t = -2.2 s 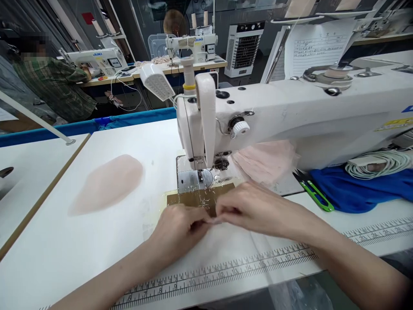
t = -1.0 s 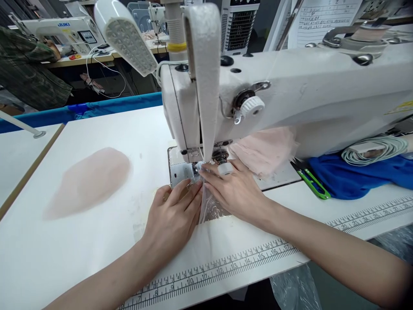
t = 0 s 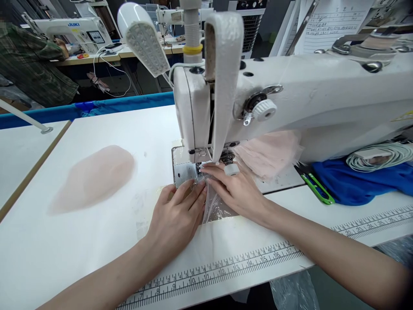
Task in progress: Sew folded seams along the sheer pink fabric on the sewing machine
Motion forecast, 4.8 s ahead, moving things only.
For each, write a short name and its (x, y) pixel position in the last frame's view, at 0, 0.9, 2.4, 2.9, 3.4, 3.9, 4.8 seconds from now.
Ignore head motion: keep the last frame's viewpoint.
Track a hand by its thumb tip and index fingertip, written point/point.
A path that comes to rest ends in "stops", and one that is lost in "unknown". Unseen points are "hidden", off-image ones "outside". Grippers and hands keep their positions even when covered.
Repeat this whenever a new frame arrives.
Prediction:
sheer pink fabric piece: (210, 203) (210, 202) (208, 198) (209, 198) (210, 199) (208, 182) (208, 200)
left hand: (202, 201)/(210, 190) (201, 199)/(210, 188) (198, 194)/(205, 181) (200, 196)/(207, 185) (195, 197)/(207, 187) (200, 174)/(200, 188) (199, 202)/(207, 192)
right hand: (212, 178)/(200, 170) (219, 188)/(207, 178) (217, 183)/(209, 174) (217, 186)/(210, 183) (221, 191)/(218, 197) (210, 181)/(212, 179) (222, 188)/(219, 197)

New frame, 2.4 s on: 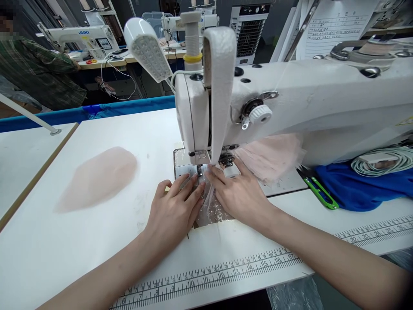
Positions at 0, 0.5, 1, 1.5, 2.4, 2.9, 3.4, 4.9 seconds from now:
sheer pink fabric piece: (209, 200) (209, 200) (211, 201) (208, 183) (208, 201) (207, 197) (206, 189) (203, 188)
left hand: (199, 195)/(206, 183) (200, 198)/(207, 186) (196, 199)/(208, 189) (201, 175)/(201, 189) (199, 204)/(207, 194) (200, 203)/(207, 191) (196, 188)/(204, 179) (193, 186)/(203, 181)
right hand: (218, 185)/(210, 176) (218, 188)/(210, 185) (221, 193)/(218, 199) (211, 182)/(212, 181) (223, 190)/(220, 199) (223, 191)/(218, 198) (219, 182)/(213, 185) (220, 181)/(213, 188)

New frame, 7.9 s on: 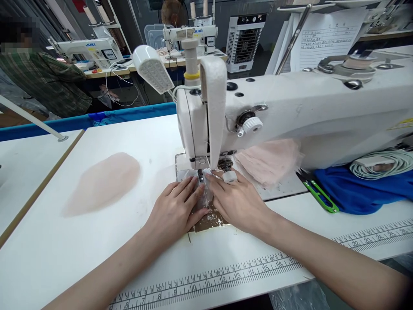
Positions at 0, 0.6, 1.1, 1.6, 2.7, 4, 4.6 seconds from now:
sheer pink fabric piece: (204, 191) (201, 191) (200, 188) (201, 186) (199, 184) (186, 174) (164, 231)
left hand: (207, 208)/(204, 184) (197, 203)/(202, 192) (197, 206)/(205, 193) (197, 205)/(205, 191) (195, 208)/(205, 197) (192, 194)/(191, 176) (156, 222)/(162, 240)
right hand: (217, 192)/(208, 186) (215, 190)/(208, 195) (215, 194)/(208, 199) (216, 193)/(208, 198) (209, 198)/(206, 194) (210, 191)/(205, 182) (171, 230)/(174, 230)

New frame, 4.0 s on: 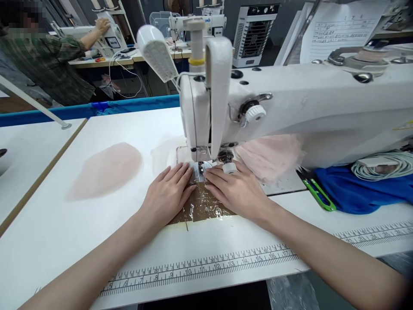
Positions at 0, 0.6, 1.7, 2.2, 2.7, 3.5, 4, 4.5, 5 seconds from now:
sheer pink fabric piece: (187, 165) (171, 210) (116, 166) (106, 172) stops
sheer pink fabric piece: hidden hidden hidden hidden (269, 155) (233, 259) (204, 250) (189, 245) (201, 218)
left hand: (193, 185)/(192, 168) (156, 207)/(162, 224) (103, 140)/(104, 139) unknown
right hand: (210, 183)/(206, 174) (170, 216)/(174, 217) (137, 154)/(135, 148) (172, 194)/(163, 184) (305, 157)/(285, 153) (211, 218)/(225, 227) (192, 231)/(199, 224) (220, 227)/(219, 213) (198, 200)/(201, 207)

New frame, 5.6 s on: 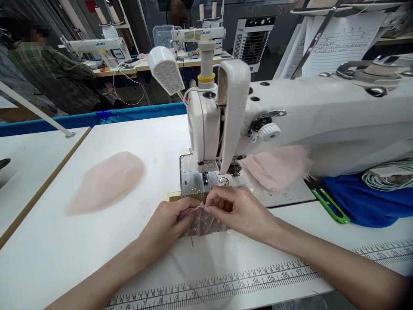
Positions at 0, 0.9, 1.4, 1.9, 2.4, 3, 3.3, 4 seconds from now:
sheer pink fabric piece: (208, 226) (207, 224) (205, 225) (206, 235) (216, 236) (224, 219) (218, 216) (217, 212)
left hand: (197, 209)/(202, 214) (196, 210)/(200, 216) (198, 209)/(199, 215) (199, 220)/(205, 210) (203, 217)/(201, 227) (207, 213)/(216, 203) (207, 205)/(215, 193) (207, 200)/(213, 189)
right hand: (208, 207)/(208, 211) (208, 210)/(207, 208) (209, 210)/(205, 210) (220, 226)/(213, 226) (215, 211)/(217, 218) (218, 189)/(218, 191) (218, 195)/(217, 191) (220, 189)/(218, 189)

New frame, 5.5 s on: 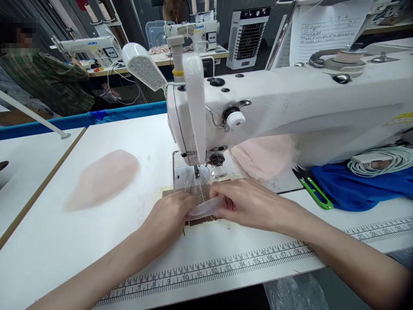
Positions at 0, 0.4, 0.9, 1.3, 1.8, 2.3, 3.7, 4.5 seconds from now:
sheer pink fabric piece: (205, 203) (197, 185) (200, 205) (201, 201) (199, 191) (200, 197) (199, 190) (198, 190)
left hand: (180, 206)/(187, 219) (192, 191)/(196, 189) (195, 205)/(198, 202) (195, 214)/(205, 200) (191, 198)/(203, 185) (189, 199)/(202, 190) (190, 194)/(200, 183) (188, 198)/(200, 188)
right hand: (221, 203)/(220, 206) (213, 178)/(207, 179) (213, 197)/(212, 204) (213, 198)/(210, 207) (211, 187)/(207, 193) (210, 191)/(206, 196) (211, 185)/(205, 190) (212, 188)/(203, 189)

